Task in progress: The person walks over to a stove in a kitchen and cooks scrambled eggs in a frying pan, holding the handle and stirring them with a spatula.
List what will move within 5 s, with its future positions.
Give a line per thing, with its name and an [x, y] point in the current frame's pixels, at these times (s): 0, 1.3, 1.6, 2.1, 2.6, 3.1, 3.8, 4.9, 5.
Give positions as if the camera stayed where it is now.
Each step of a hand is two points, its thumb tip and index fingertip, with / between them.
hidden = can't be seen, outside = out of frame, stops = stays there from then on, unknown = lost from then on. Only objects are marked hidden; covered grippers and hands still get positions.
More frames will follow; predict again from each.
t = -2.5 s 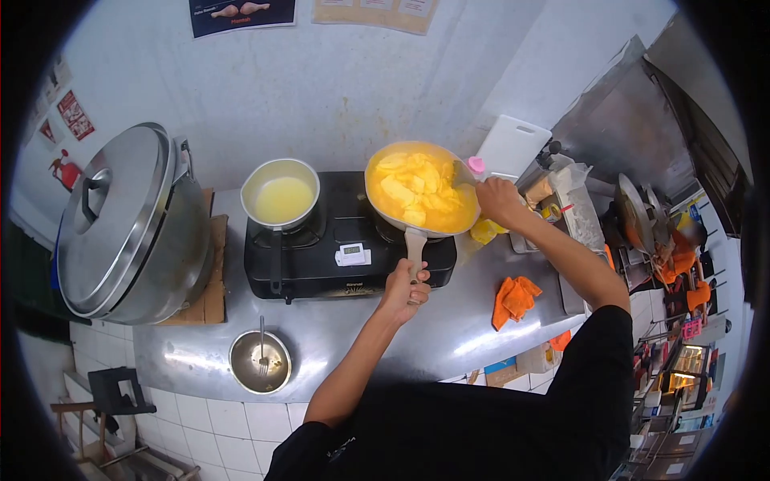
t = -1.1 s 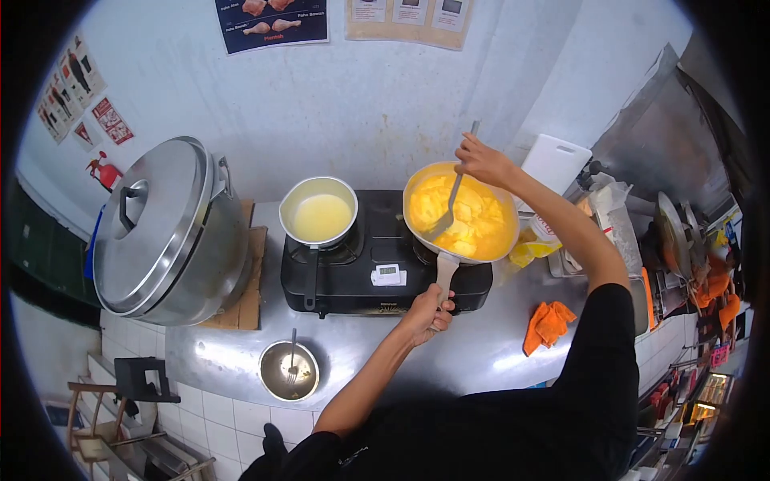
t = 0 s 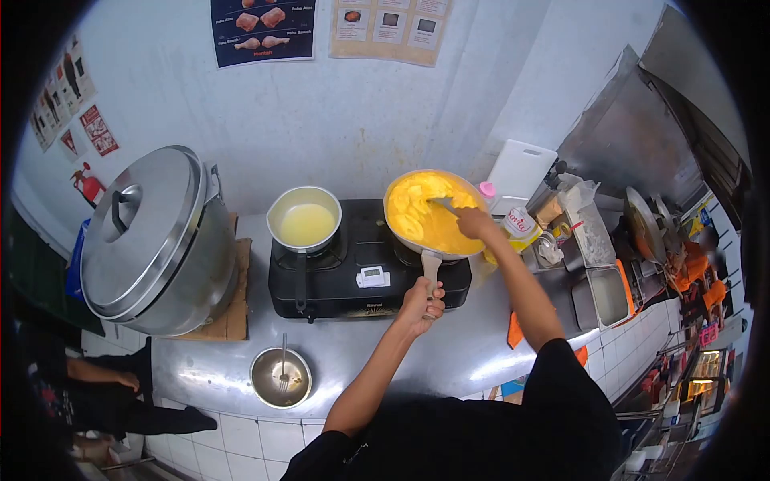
gray slotted spatula: [455, 210] [454, 177] [486, 202] [496, 227] [462, 235] [494, 188] [426, 177] [452, 216] [450, 201]
right hand: [463, 224]/[457, 214] [471, 185]/[469, 177] [498, 210]/[495, 201] [505, 230]/[508, 234] [464, 237]/[463, 240] [503, 189]/[509, 191] [437, 174]/[433, 175] [461, 227]/[463, 228] [458, 211]/[459, 211]

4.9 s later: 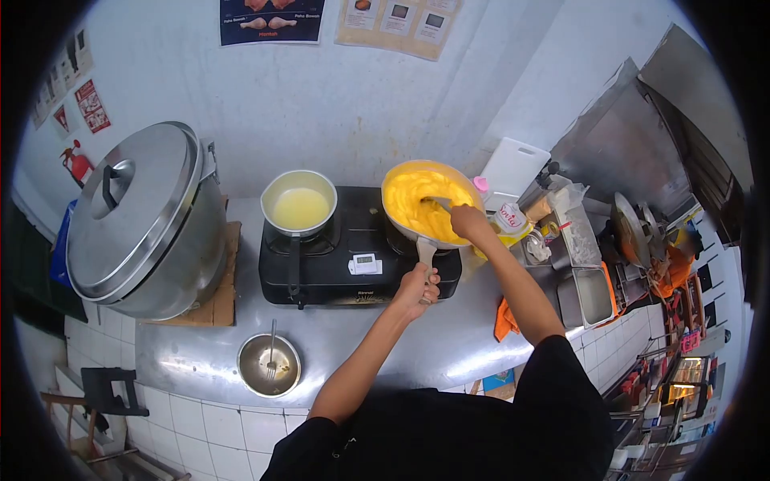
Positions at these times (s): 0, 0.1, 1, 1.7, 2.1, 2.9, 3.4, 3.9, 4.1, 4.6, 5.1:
gray slotted spatula: [448, 207] [446, 192] [472, 192] [483, 190] [464, 172] [461, 191] [449, 222] [485, 210] [480, 246] [460, 195] [484, 218]
right hand: [456, 218]/[457, 219] [454, 203]/[454, 202] [487, 204]/[489, 204] [500, 194]/[498, 192] [482, 171]/[475, 168] [488, 192]/[479, 188] [461, 234]/[463, 234] [501, 217]/[498, 215] [488, 249]/[488, 248] [470, 202]/[470, 201] [497, 221]/[499, 221]

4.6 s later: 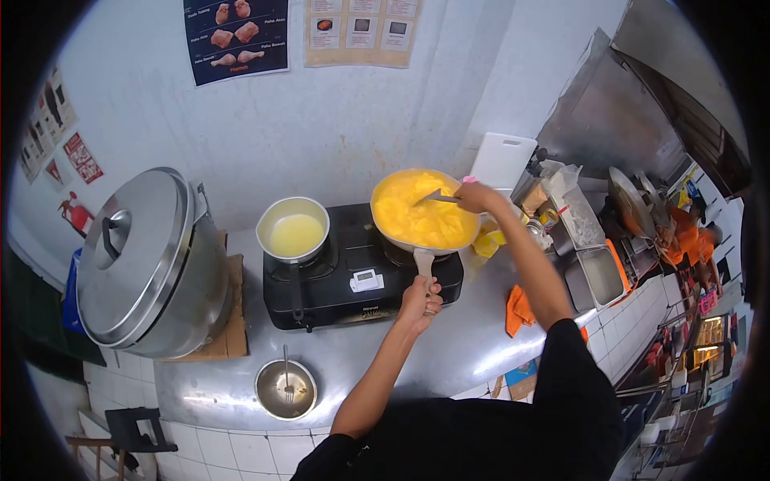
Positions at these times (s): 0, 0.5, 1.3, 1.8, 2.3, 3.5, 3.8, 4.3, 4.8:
frying pan with beige handle: [425, 213] [424, 212] [434, 214] [443, 218] [443, 218] [450, 211] stops
gray slotted spatula: [449, 198] [476, 219] [475, 246] [437, 203] [446, 240] [432, 179] [420, 191] [473, 204] [439, 217]
left hand: [428, 278]/[435, 280] [432, 280]/[437, 280] [433, 279]/[440, 281] [435, 280]/[442, 282] [436, 281]/[444, 283] [440, 279]/[450, 280] stops
right hand: [460, 205]/[461, 203] [489, 219]/[491, 219] [495, 254]/[490, 251] [451, 213]/[449, 208] [458, 250]/[458, 249] [443, 177]/[440, 175] [433, 189]/[428, 189] [488, 204]/[484, 204] [449, 229]/[448, 230]

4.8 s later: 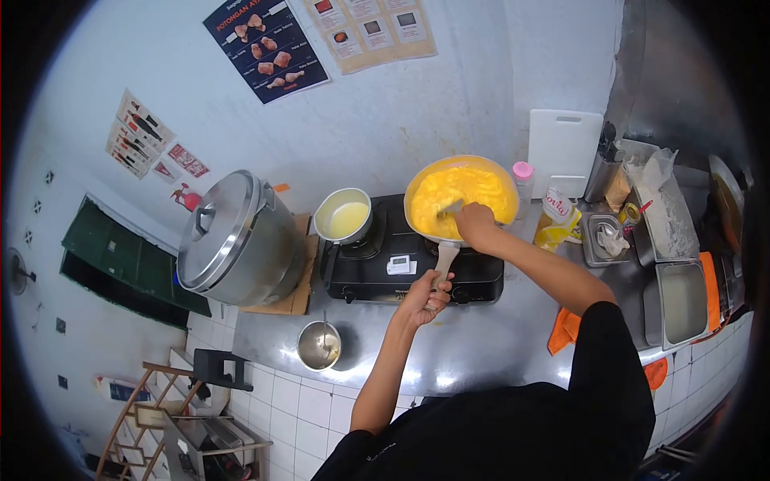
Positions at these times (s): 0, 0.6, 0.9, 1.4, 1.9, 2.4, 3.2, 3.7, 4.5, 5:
frying pan with beige handle: [461, 202] [454, 205] [453, 208] [447, 211] [444, 217] [441, 218] [440, 218] [438, 219] stops
gray slotted spatula: [457, 208] [501, 226] [471, 207] [511, 206] [484, 191] [504, 216] [480, 186] [504, 209] [489, 175] [488, 164]
right hand: [467, 222]/[469, 223] [516, 222]/[519, 221] [482, 215]/[484, 215] [523, 200]/[526, 197] [497, 194]/[499, 191] [522, 219]/[519, 215] [491, 190]/[493, 186] [520, 209]/[523, 207] [499, 171]/[500, 170] [494, 155]/[498, 155]

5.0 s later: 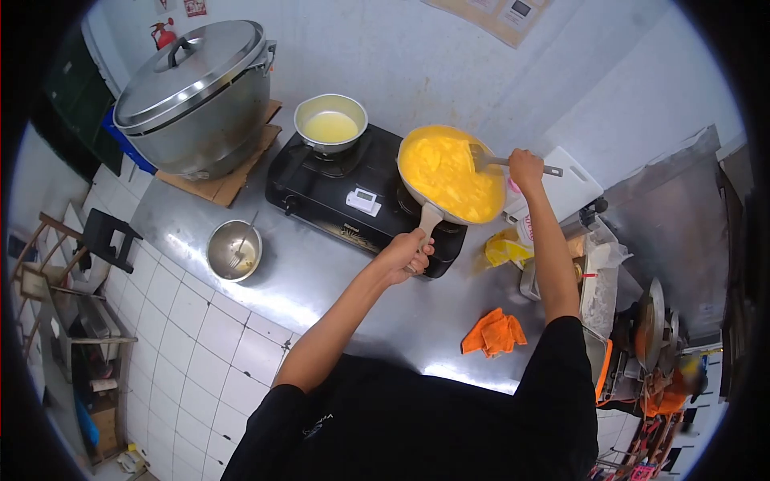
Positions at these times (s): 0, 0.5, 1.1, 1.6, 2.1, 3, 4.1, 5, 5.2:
frying pan with beige handle: [451, 177] [449, 174] [449, 169] [451, 167] [452, 170] [441, 171] [431, 166] [425, 163] [425, 162]
gray slotted spatula: [504, 161] [483, 146] [463, 132] [446, 124] [453, 152] [449, 171] [477, 172] [491, 174] [510, 183]
right hand: [514, 158]/[517, 161] [500, 146]/[495, 142] [477, 128]/[471, 125] [461, 119]/[452, 117] [474, 138]/[462, 138] [460, 185]/[461, 184] [485, 181]/[486, 176] [503, 180]/[504, 182] [521, 189]/[523, 200]

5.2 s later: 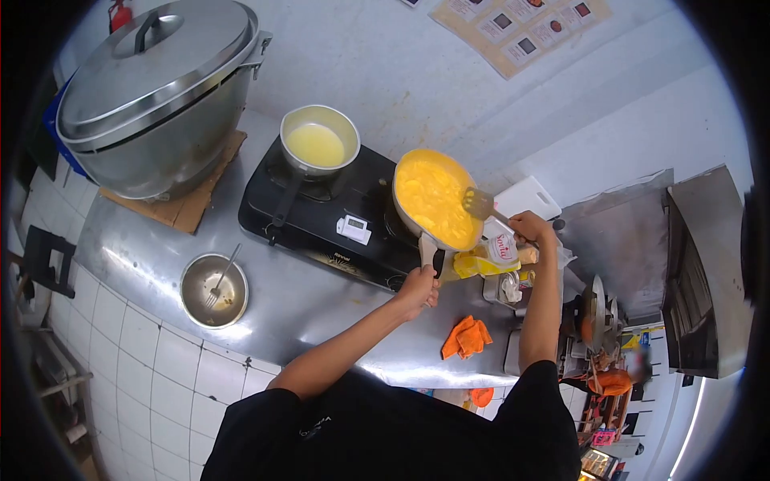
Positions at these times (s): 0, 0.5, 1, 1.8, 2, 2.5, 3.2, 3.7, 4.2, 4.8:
gray slotted spatula: [499, 216] [462, 177] [468, 215] [467, 172] [448, 163] [476, 208] [458, 208] [482, 178] [485, 219] [487, 238]
right hand: [510, 223]/[510, 232] [476, 185]/[472, 179] [489, 224]/[484, 213] [480, 176]/[481, 175] [463, 167]/[458, 163] [497, 210]/[488, 206] [466, 223]/[466, 222] [496, 189]/[494, 187] [495, 227]/[497, 226] [497, 239]/[495, 244]

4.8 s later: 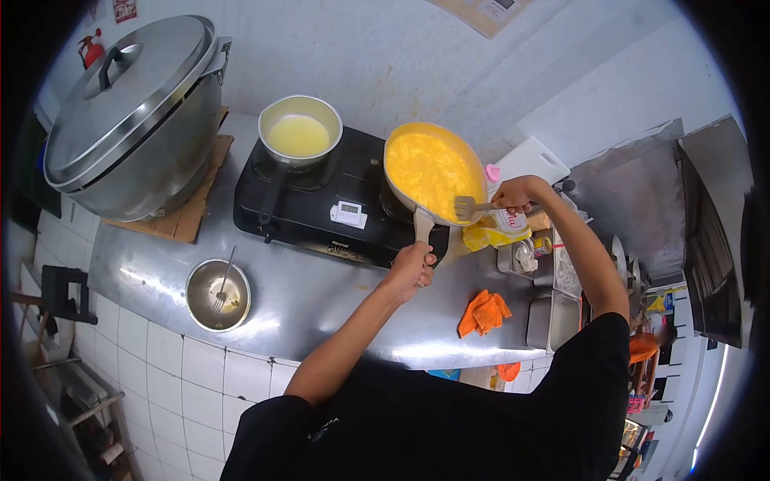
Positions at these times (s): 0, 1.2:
gray slotted spatula: [488, 207] [467, 204]
right hand: [499, 207]/[498, 213] [470, 203]/[465, 214]

